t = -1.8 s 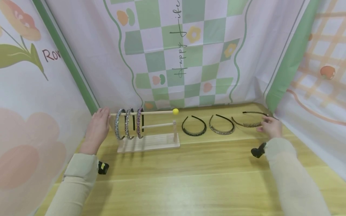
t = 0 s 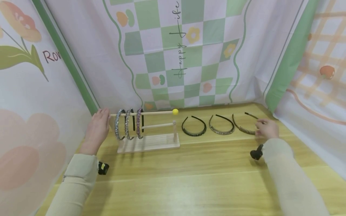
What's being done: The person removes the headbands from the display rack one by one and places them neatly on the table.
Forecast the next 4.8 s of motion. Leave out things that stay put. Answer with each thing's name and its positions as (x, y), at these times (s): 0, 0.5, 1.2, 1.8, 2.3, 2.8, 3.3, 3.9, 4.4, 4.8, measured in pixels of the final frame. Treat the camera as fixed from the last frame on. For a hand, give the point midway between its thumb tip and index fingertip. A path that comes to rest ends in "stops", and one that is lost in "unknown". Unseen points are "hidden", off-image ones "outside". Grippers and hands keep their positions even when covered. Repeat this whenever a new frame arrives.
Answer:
right hand: (264, 121) (257, 110) (239, 94) (220, 83) (198, 83) (178, 86) (161, 93) (147, 104) (143, 112) (141, 115)

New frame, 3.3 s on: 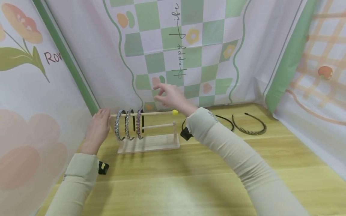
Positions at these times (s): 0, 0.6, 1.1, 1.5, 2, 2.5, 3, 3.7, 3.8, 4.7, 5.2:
pink rhinestone headband: (138, 124) (138, 124) (138, 124) (138, 124) (141, 124) (144, 120) (148, 115) (162, 106) (165, 105) (185, 103) (194, 107)
right hand: (160, 93) (147, 104) (143, 112) (141, 116) (143, 116) (146, 111) (150, 105) (165, 96) (168, 95) (189, 95) (198, 98)

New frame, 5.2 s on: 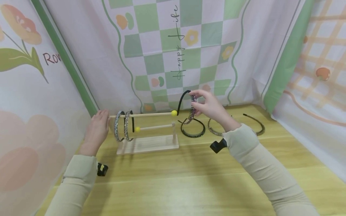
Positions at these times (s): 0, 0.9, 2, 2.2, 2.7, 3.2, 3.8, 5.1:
pink rhinestone headband: (193, 108) (202, 121) (205, 136) (208, 138) (209, 146) (206, 155) (203, 164) (203, 169)
right hand: (197, 99) (205, 113) (209, 128) (212, 131) (216, 140) (217, 151) (214, 162) (212, 167)

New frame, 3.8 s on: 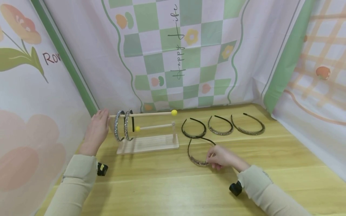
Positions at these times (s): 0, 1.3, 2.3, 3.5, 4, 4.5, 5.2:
right hand: (214, 161) (212, 167) (196, 128) (162, 104) (148, 105) (138, 110) (131, 118)

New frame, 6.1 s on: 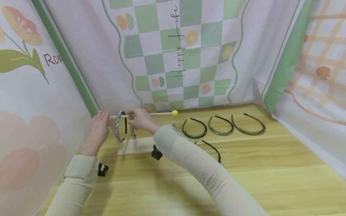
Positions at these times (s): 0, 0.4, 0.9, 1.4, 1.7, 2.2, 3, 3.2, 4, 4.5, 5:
silver rhinestone headband: (132, 124) (132, 123) (137, 117) (145, 113) (152, 110) (164, 107) (186, 106) (193, 106) (220, 111) (230, 118) (235, 129)
right hand: (134, 118) (134, 115) (138, 110) (147, 104) (155, 101) (167, 98) (190, 97) (197, 97) (225, 102) (234, 109) (241, 120)

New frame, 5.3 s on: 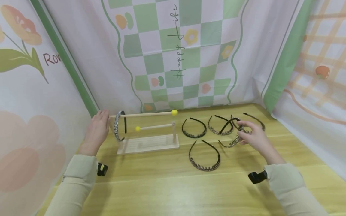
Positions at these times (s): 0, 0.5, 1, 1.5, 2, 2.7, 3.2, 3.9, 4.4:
silver rhinestone headband: (239, 136) (244, 143) (241, 152) (238, 160) (238, 163) stops
right hand: (245, 127) (251, 134) (252, 146) (251, 159) (250, 161) (245, 144) (233, 126) (211, 96) (189, 88)

